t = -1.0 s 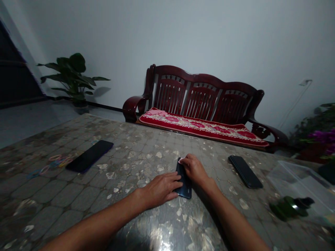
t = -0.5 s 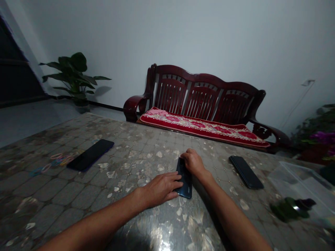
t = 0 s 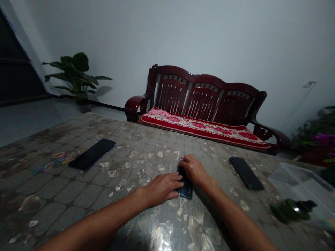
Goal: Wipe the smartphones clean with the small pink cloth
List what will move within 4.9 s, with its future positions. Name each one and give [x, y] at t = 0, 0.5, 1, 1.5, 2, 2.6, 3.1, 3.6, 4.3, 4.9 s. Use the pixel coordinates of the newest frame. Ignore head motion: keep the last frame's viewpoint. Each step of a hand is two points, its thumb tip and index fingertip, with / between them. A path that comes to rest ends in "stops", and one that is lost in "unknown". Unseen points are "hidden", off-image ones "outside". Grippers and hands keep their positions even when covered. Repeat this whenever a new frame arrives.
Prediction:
small pink cloth: [181, 160] [187, 164] [186, 163] [187, 164] hidden hidden [186, 159] [188, 163] stops
right hand: [182, 165]/[180, 168] [190, 168]/[185, 170] [189, 167]/[186, 170] [189, 166]/[186, 168] [190, 161]/[187, 163] [190, 158]/[186, 160] [190, 159]/[186, 161] [192, 166]/[187, 166] stops

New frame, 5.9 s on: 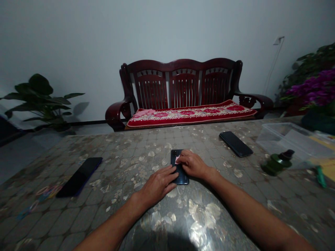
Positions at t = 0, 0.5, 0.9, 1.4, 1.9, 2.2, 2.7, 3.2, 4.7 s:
small pink cloth: [177, 160] [174, 156] [179, 153] [176, 155] [178, 157] [179, 156] [181, 156] [181, 159] [184, 150]
left hand: [175, 185]/[180, 176] [175, 185]/[180, 177] [175, 186]/[179, 175] [175, 186]/[179, 176] [175, 187]/[179, 176] [176, 186]/[179, 174] [172, 183]/[177, 164] [169, 169]/[183, 155] [179, 189]/[179, 167]
right hand: [182, 163]/[176, 164] [178, 161]/[173, 161] [183, 157]/[178, 158] [180, 160]/[174, 161] [184, 161]/[176, 162] [186, 160]/[178, 161] [186, 159]/[179, 160] [187, 161]/[179, 162] [187, 153]/[182, 154]

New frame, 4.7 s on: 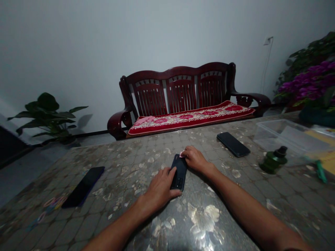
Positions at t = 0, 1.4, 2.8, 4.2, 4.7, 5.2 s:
small pink cloth: [182, 154] [178, 158] [174, 160] [176, 165] [180, 154] [178, 154]
left hand: [179, 193]/[178, 171] [177, 194]/[181, 180] [178, 192]/[178, 182] [177, 189]/[178, 181] stops
right hand: [186, 156]/[181, 158] [179, 158]/[177, 159] [178, 161]/[175, 162] [177, 167]/[177, 167] [181, 156]/[180, 157] [179, 157]/[176, 158]

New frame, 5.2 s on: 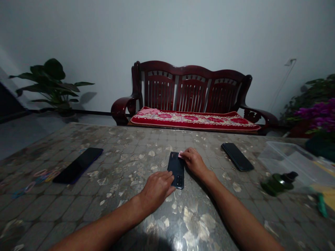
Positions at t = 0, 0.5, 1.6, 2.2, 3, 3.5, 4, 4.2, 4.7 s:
dark blue smartphone: [176, 169] [173, 167] [171, 164] stops
small pink cloth: [181, 154] [175, 157] [177, 163] [177, 159] [176, 157] [174, 156] [173, 153] [167, 164] [165, 165]
left hand: [172, 189]/[173, 181] [171, 186]/[171, 180] [169, 181]/[169, 176] [170, 179]/[169, 174] [168, 153]/[174, 150] stops
right hand: [181, 157]/[178, 158] [178, 159]/[174, 162] [181, 164]/[177, 168] [180, 160]/[177, 164] [177, 159]/[174, 162] [175, 157]/[173, 160] [175, 156]/[172, 158] [170, 164]/[167, 167] [168, 167]/[164, 169]

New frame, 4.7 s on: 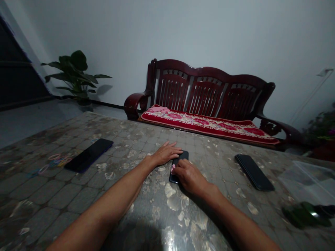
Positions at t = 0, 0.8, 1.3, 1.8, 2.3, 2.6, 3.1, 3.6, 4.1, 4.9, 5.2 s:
dark blue smartphone: [178, 167] [179, 168] [179, 167] [179, 166] [177, 166] [177, 165] [182, 160] [184, 159] [180, 161] [179, 159] [178, 158]
small pink cloth: [173, 169] [185, 157] [184, 156] [184, 154] [186, 155] [186, 161] [187, 160] [189, 159] [191, 153] stops
left hand: [178, 156]/[183, 153] [178, 156]/[183, 153] [178, 156]/[182, 153] [177, 155]/[179, 149] [177, 155]/[179, 150] [177, 154]/[179, 150] [189, 176]/[182, 159] [181, 179]/[182, 159] [173, 173]/[181, 160] [171, 170]/[181, 155] [170, 166]/[180, 156]
right hand: [176, 172]/[172, 173] [185, 160]/[182, 161] [186, 158]/[182, 161] [186, 156]/[183, 158] [188, 159]/[184, 160] [187, 163]/[183, 163] [188, 162]/[184, 161] [188, 160]/[185, 159] [191, 156]/[187, 156] [191, 151]/[188, 149] [189, 150]/[186, 149]

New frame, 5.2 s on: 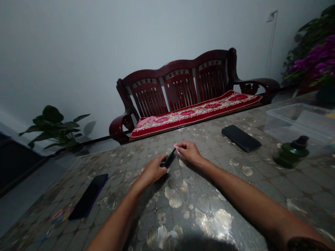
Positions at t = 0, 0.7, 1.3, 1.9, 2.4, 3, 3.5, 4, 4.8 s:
dark blue smartphone: [168, 159] [167, 162] [164, 162] [161, 165] [158, 152] [159, 154] stops
small pink cloth: [177, 149] [172, 149] [172, 157] [181, 160] [180, 156] [178, 146] [168, 148] stops
left hand: [163, 171]/[170, 156] [165, 168]/[172, 159] [164, 165]/[166, 162] [162, 153]/[162, 142] [143, 152]/[157, 138] [148, 149]/[160, 145] [150, 152]/[160, 145] stops
right hand: [175, 147]/[173, 148] [174, 151]/[171, 151] [172, 158]/[172, 158] [173, 158]/[179, 162] [170, 150]/[174, 154] [172, 142]/[173, 142] [171, 153]/[165, 151] [170, 158]/[164, 159] [171, 155]/[165, 156]

